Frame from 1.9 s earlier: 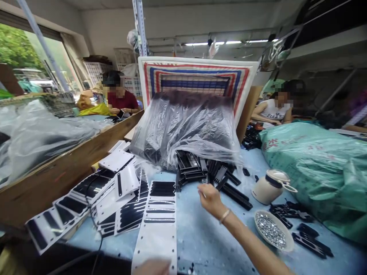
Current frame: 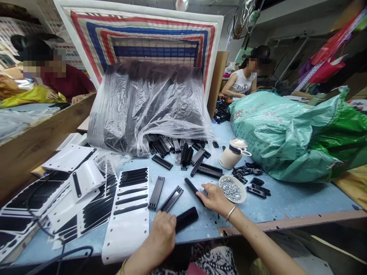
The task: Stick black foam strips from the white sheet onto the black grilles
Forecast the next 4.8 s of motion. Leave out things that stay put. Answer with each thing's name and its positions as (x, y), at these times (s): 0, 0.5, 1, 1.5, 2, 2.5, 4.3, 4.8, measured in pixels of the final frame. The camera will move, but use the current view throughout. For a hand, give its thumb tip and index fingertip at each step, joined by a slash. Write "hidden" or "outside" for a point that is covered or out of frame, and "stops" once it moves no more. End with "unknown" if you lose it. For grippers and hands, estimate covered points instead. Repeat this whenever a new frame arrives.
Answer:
black plastic grille: (194, 191) (192, 193) (179, 216) (178, 215) (178, 215) (181, 220) stops
black plastic grille: (185, 220) (175, 210) (173, 206) (173, 206) (173, 206) (180, 212) (177, 214) (177, 214)
black plastic grille: (171, 200) (171, 200) (171, 200) (171, 200) (170, 198) (179, 204) stops
black plastic grille: (197, 165) (197, 165) (197, 165) (197, 165) (197, 165) (197, 165) (197, 165) (181, 175)
left hand: (169, 226)/(175, 223) (168, 220)/(171, 212) (166, 212)/(169, 203) (153, 203)/(155, 201) (158, 204)/(163, 201) (168, 214)/(171, 200) (181, 173)/(178, 170) (172, 180)/(173, 182)
right hand: (198, 192)/(201, 191) (193, 197)/(197, 197) (187, 219)/(187, 222) (185, 188)/(184, 189) (185, 195)/(183, 193) (190, 202)/(188, 198) (205, 171)/(203, 167) (213, 173)/(210, 171)

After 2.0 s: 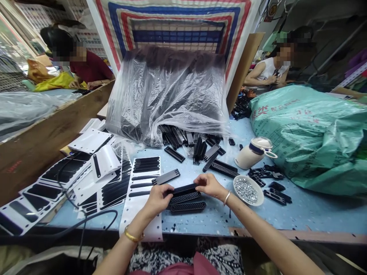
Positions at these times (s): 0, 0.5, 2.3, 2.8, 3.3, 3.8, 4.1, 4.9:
black plastic grille: (188, 207) (192, 212) (191, 213) (191, 213) (191, 213) (191, 213) (191, 213) (194, 216)
black plastic grille: (185, 199) (192, 205) (188, 205) (188, 205) (188, 205) (188, 205) (188, 205) (194, 209)
black plastic grille: (183, 189) (192, 197) (189, 198) (189, 198) (189, 198) (189, 198) (189, 198) (193, 201)
black plastic grille: (166, 177) (166, 177) (166, 177) (166, 177) (166, 177) (166, 177) (166, 177) (193, 195)
black plastic grille: (210, 161) (210, 161) (210, 161) (194, 168) (187, 189) (187, 189) (187, 189) (191, 189)
black plastic grille: (225, 167) (225, 167) (220, 164) (218, 166) (187, 181) (188, 184) (189, 182) (191, 183)
left hand: (169, 193)/(174, 191) (179, 204)/(183, 191) (194, 166)/(191, 163) (184, 172)/(184, 174) (170, 181)/(175, 178) (174, 187)/(174, 177) (174, 190)/(174, 178) (177, 186)/(177, 177)
right hand: (196, 188)/(194, 186) (202, 196)/(200, 192) (219, 167)/(216, 163) (227, 170)/(224, 168) (190, 183)/(187, 180) (199, 180)/(198, 178) (199, 178)/(196, 179) (205, 181)/(199, 180)

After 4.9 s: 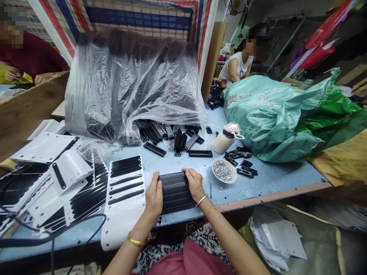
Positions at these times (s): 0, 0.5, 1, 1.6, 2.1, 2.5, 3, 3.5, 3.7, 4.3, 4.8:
pinch of small silver washers: hidden hidden (221, 170) (228, 166) (170, 185) (168, 183) (173, 180) stops
left hand: (159, 181)/(158, 172) (166, 209)/(167, 192) (164, 207)/(166, 191) (161, 208)/(159, 191) (160, 193)/(166, 181) (161, 191)/(168, 182) (166, 182)/(173, 178) (173, 180)/(176, 182) (171, 179)/(176, 181) (161, 180)/(166, 176) (157, 184)/(164, 179)
right hand: (186, 171)/(181, 171) (218, 178)/(215, 176) (218, 174)/(220, 171) (227, 166)/(225, 167) (173, 186)/(171, 190) (175, 182)/(172, 184) (179, 179)/(176, 180) (183, 181)/(182, 182) (183, 182)/(181, 185) (184, 175)/(182, 177) (196, 180)/(185, 174)

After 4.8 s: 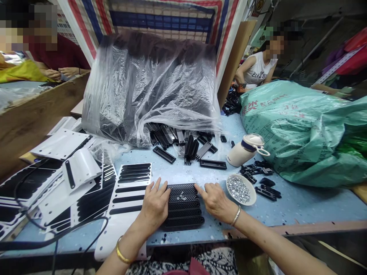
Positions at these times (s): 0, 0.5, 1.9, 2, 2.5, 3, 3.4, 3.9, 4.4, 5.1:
left hand: (164, 195)/(172, 190) (160, 194)/(170, 188) (157, 204)/(170, 189) (156, 203)/(169, 189) (157, 198)/(170, 187) (165, 187)/(169, 189) (165, 186)/(170, 186) (166, 186)/(171, 184) (160, 192)/(170, 186) (165, 187)/(170, 187)

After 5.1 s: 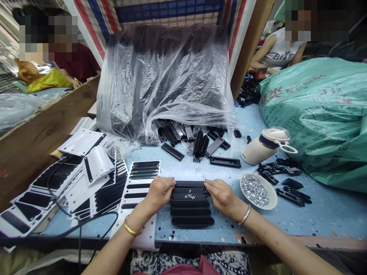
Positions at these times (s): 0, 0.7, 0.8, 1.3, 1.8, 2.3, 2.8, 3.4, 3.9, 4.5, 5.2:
left hand: (172, 184)/(177, 184) (172, 183)/(175, 180) (172, 181)/(174, 181) (174, 182)/(176, 184) (174, 181)/(176, 182) (175, 183)/(176, 183) (171, 190)/(175, 187) (186, 194)/(188, 194) (187, 190)/(186, 196) (178, 196)/(186, 195) (166, 199)/(177, 194)
right hand: (211, 190)/(201, 185) (208, 186)/(201, 186) (209, 186)/(201, 186) (209, 186)/(202, 186) (208, 186)/(201, 186) (209, 186)/(201, 186) (212, 184)/(205, 180) (195, 191)/(191, 192) (201, 195)/(190, 191) (201, 197)/(192, 190) (216, 202)/(204, 191)

